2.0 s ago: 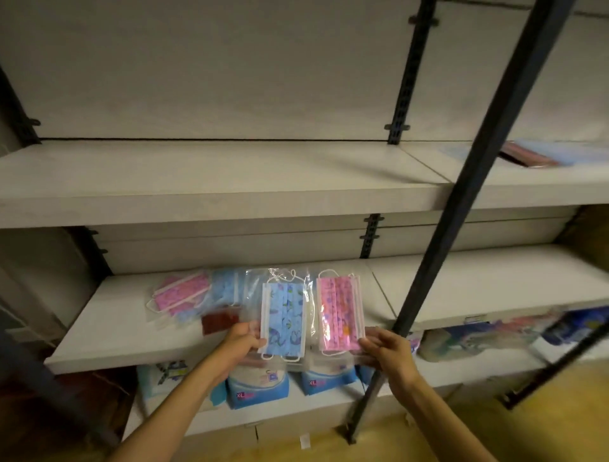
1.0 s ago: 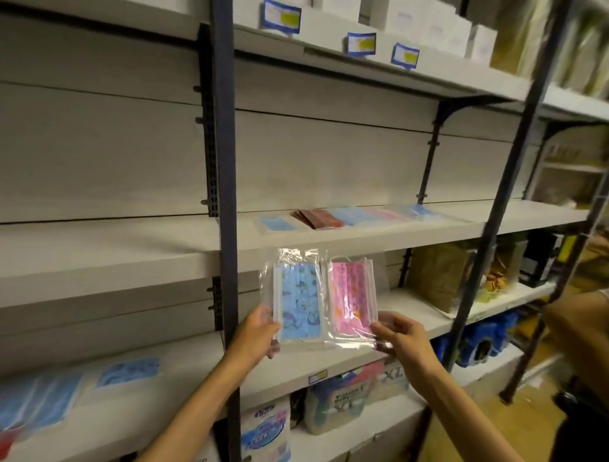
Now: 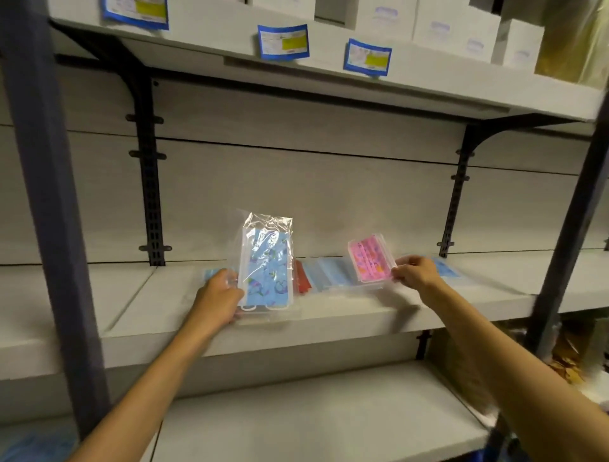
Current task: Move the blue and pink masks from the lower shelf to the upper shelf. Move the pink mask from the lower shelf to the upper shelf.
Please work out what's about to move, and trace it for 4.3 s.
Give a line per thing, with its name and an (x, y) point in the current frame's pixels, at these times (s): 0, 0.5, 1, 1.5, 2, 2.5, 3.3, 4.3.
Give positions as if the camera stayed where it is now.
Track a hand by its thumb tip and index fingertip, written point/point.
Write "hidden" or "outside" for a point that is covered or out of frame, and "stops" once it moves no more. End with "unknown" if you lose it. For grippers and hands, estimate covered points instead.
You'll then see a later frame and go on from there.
blue cartoon-print mask packet: (267, 267) (324, 245) (410, 246) (440, 257) (446, 260) (446, 260) hidden hidden
pink patterned mask packet: (370, 259) (379, 267) (383, 267) (383, 267) (383, 267) (383, 267) (383, 267) hidden
left hand: (238, 291)/(245, 281) (289, 268)/(297, 260) (387, 260)/(389, 257) (435, 268)/(410, 252) (429, 258)/(419, 251) (336, 263)/(331, 254) (32, 432)/(51, 401) outside
right hand: (395, 277)/(395, 271) (396, 280)/(400, 272) (440, 253)/(437, 260) (466, 261)/(463, 262) (444, 261)/(441, 258) (352, 261)/(348, 259) (83, 396)/(82, 387) outside

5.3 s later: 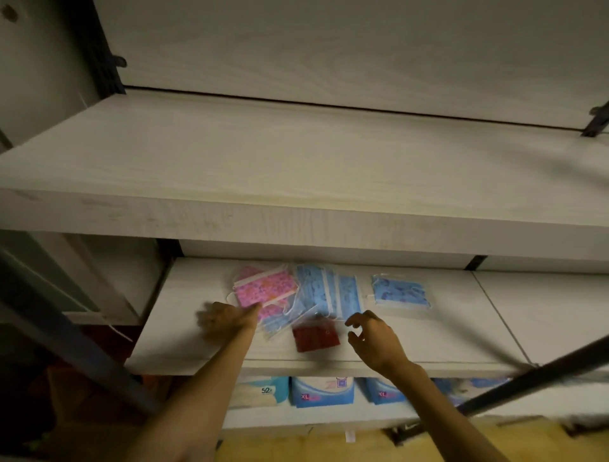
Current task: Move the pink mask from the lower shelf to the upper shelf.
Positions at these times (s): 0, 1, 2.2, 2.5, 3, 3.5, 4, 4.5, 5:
pink patterned mask packet: (265, 288) (191, 302) (262, 309) (337, 348) outside outside outside outside outside
pink patterned mask packet: (249, 274) (258, 289) (350, 296) (429, 348) outside outside outside outside outside
left hand: (261, 298)/(208, 306) (181, 301)/(182, 303) (254, 327)/(254, 307) (329, 370)/(331, 347) outside outside outside outside outside
right hand: (347, 333)/(345, 321) (275, 302)/(289, 280) (370, 328)/(364, 321) (452, 390)/(445, 379) outside outside outside outside outside

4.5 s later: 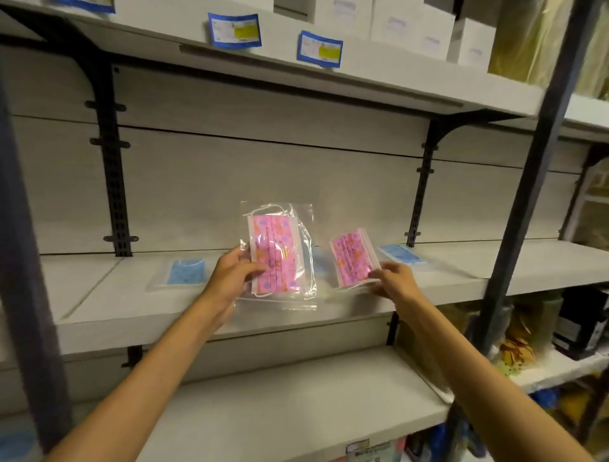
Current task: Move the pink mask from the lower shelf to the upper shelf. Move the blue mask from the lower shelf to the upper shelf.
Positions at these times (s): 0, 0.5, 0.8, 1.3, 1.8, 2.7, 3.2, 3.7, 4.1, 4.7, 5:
pink patterned mask packet: (275, 253) (309, 231) (333, 228) (347, 256) stops
left hand: (265, 265)/(270, 249) (303, 241)/(307, 226) (328, 237)/(330, 227) (344, 258)/(328, 247) (346, 251)/(340, 247) (98, 365)/(115, 335) outside outside outside outside outside
right hand: (369, 275)/(367, 270) (368, 258)/(374, 253) (371, 256)/(378, 261) (378, 255)/(376, 251) (370, 253)/(366, 249) (124, 370)/(128, 349) outside outside outside outside outside

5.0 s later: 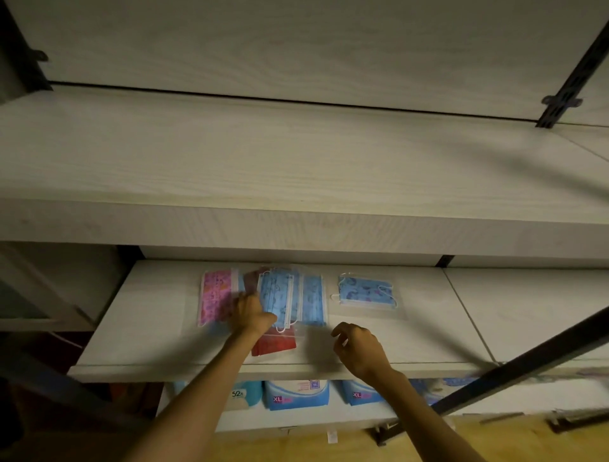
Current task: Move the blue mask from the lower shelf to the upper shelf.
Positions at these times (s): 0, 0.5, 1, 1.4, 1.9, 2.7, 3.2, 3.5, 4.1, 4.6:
light blue printed mask packet: (277, 296) (280, 299) (284, 303) (280, 297) (245, 294) (244, 299) (324, 338) (459, 420) outside outside
light blue printed mask packet: hidden hidden hidden (296, 301) (283, 293) (320, 303) (416, 360) outside outside outside
left hand: (275, 319)/(261, 300) (276, 319)/(258, 306) (282, 328)/(246, 290) (282, 324)/(251, 311) (237, 316)/(237, 304) (241, 333)/(234, 315) (322, 389)/(321, 364) outside/(452, 457) outside outside
right hand: (335, 341)/(331, 332) (326, 335)/(323, 326) (327, 335)/(324, 328) (322, 330)/(320, 322) (285, 310)/(307, 315) (326, 332)/(332, 322) (442, 412)/(433, 392) outside outside outside

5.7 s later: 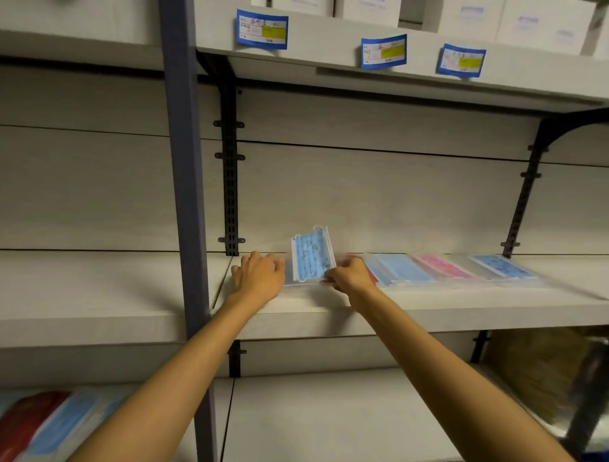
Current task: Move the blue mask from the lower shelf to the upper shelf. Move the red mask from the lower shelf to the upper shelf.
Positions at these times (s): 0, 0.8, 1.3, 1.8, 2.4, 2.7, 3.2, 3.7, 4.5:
light blue printed mask packet: (312, 254) (289, 270) stops
red mask packet: (21, 427) (21, 427) (21, 427) (21, 427) (21, 427) (21, 427) (21, 427) outside outside
left hand: (276, 257)/(276, 263) (277, 280)/(274, 275) (237, 348)/(242, 329) outside/(17, 432) outside outside outside outside outside
right hand: (328, 273)/(326, 269) (297, 279)/(302, 268) (263, 343)/(259, 329) (61, 456)/(69, 433) outside (3, 439)/(12, 425) (15, 441)/(27, 428) (21, 447)/(33, 434) (14, 432)/(24, 439)

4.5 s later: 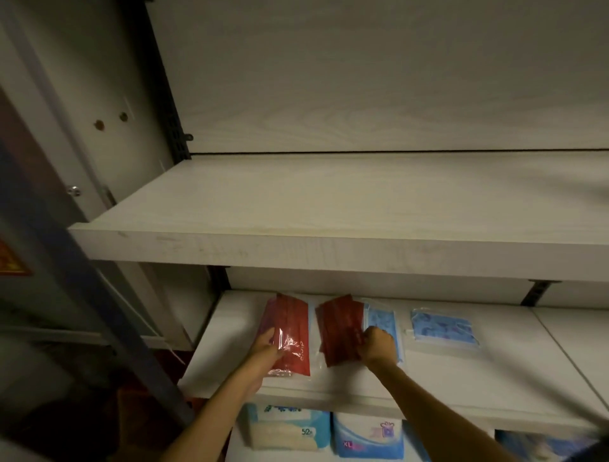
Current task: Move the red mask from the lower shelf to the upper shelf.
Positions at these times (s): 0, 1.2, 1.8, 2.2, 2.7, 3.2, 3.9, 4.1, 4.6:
red mask packet: (287, 335) outside outside outside outside outside hidden hidden hidden
red mask packet: (340, 330) outside outside outside outside outside outside outside outside
left hand: (291, 350)/(288, 332) outside outside outside outside outside outside outside outside
right hand: (358, 338)/(364, 344) outside outside outside outside outside outside outside outside

